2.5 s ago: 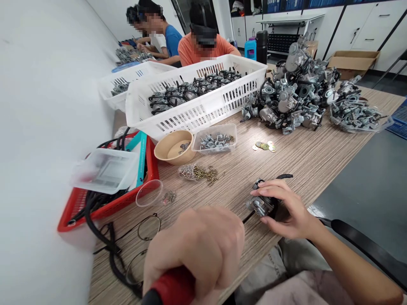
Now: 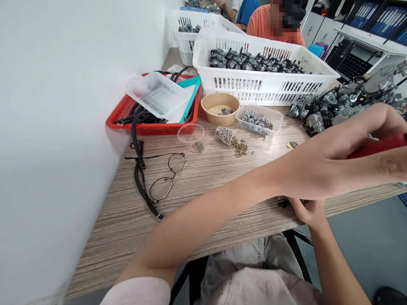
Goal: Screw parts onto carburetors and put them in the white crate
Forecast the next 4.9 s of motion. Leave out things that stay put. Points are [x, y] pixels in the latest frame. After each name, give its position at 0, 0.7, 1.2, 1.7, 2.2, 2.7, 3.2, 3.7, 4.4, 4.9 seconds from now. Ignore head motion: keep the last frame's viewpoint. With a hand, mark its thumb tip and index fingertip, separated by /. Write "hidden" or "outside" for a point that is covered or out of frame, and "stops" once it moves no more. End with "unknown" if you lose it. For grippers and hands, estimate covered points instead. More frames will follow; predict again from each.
red and black screwdriver: [376, 147] [381, 155] [392, 149] [398, 150] [360, 127] [371, 139] [366, 141] [367, 135] [324, 125] [249, 122]
silver and black carburetor: [285, 202] [286, 202] [286, 203] [290, 199] [295, 195] [295, 193] [293, 192] [294, 194] [291, 189] [290, 189]
right hand: [286, 193]/[287, 189] [280, 191]/[288, 180] [283, 188]/[293, 187] [285, 187]/[291, 184] [287, 185]/[291, 174] stops

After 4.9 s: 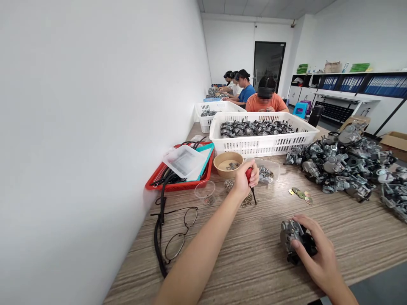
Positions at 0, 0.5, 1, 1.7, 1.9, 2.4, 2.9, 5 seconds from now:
red and black screwdriver: [249, 176] [246, 172] [245, 177] [253, 187] [248, 191] [249, 195] [259, 191] [255, 182]
silver and black carburetor: [296, 240] [296, 239] [295, 245] [291, 246] stops
small brass screw: hidden hidden [288, 205] [289, 196] [286, 198] [288, 201] hidden hidden
left hand: [255, 157]/[259, 167] [250, 153]/[250, 171] [258, 154]/[243, 189] [266, 161]/[245, 210] [255, 168]/[237, 212] [257, 176]/[236, 215] [281, 192]/[250, 214] [266, 164]/[249, 196]
right hand: [294, 236]/[292, 221] [294, 237]/[293, 220] [291, 245]/[292, 223] [286, 263]/[283, 231] [283, 262]/[280, 233] [279, 266]/[282, 233] [279, 268]/[285, 237] [282, 266]/[288, 236]

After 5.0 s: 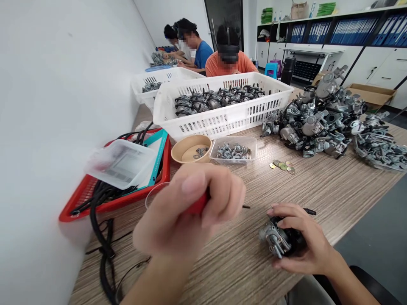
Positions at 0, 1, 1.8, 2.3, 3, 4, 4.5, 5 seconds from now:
red and black screwdriver: [199, 202] [216, 170] [183, 178] [185, 208] [198, 204] [197, 200] [197, 201] [197, 203]
left hand: [210, 159]/[200, 224] [214, 150]/[221, 174] [196, 144]/[188, 191] [219, 167]/[188, 231] [223, 171]/[197, 226] [224, 173]/[197, 217] [226, 171]/[201, 217] [225, 170]/[200, 221]
right hand: [274, 266]/[277, 227] [275, 260]/[275, 228] [272, 263]/[277, 228] [271, 269]/[287, 239] [271, 266]/[288, 239] [276, 266]/[288, 239] [276, 266]/[278, 230] [278, 265]/[274, 233]

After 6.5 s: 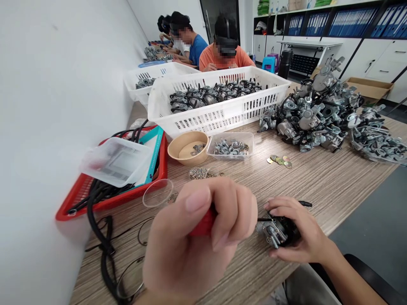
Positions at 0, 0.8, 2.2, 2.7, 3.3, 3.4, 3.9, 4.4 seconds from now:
red and black screwdriver: [203, 223] hidden hidden hidden hidden [290, 209] [291, 220] hidden
silver and black carburetor: [279, 231] [294, 234] [295, 233] [288, 231] [281, 229] [281, 231] stops
right hand: [269, 257]/[270, 216] [267, 256]/[266, 218] [268, 248]/[268, 219] [268, 252]/[266, 216] [270, 253]/[268, 217] stops

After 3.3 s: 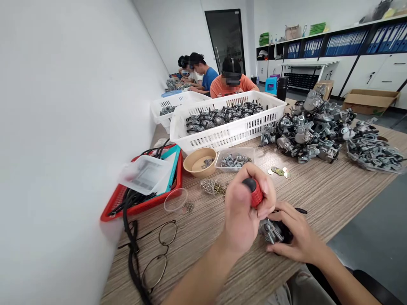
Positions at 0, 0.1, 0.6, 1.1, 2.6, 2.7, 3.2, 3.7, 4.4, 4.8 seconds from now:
red and black screwdriver: [254, 193] [253, 193] [254, 200] [258, 204] [248, 191] [257, 198] [255, 199] [250, 194] [251, 194] [254, 188]
left hand: [233, 175]/[267, 201] [241, 169]/[266, 196] [233, 168]/[264, 202] [238, 182]/[275, 200] [243, 193]/[265, 195] [247, 181]/[272, 196] [235, 170]/[269, 204] [227, 175]/[264, 184] [233, 188]/[264, 189] [252, 187]/[265, 186]
right hand: [265, 250]/[265, 220] [265, 251]/[265, 220] [266, 249]/[265, 219] [266, 249]/[265, 219] [267, 246]/[266, 219] [267, 246]/[265, 220] [271, 243]/[265, 215] stops

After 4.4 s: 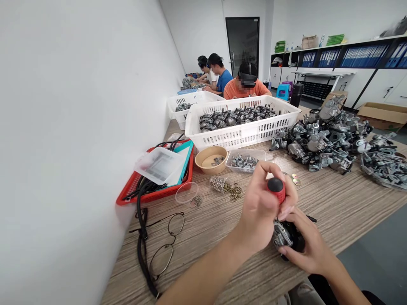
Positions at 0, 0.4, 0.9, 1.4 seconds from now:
left hand: [265, 182]/[286, 188] [283, 183]/[287, 186] [261, 166]/[300, 202] [284, 188]/[290, 188]

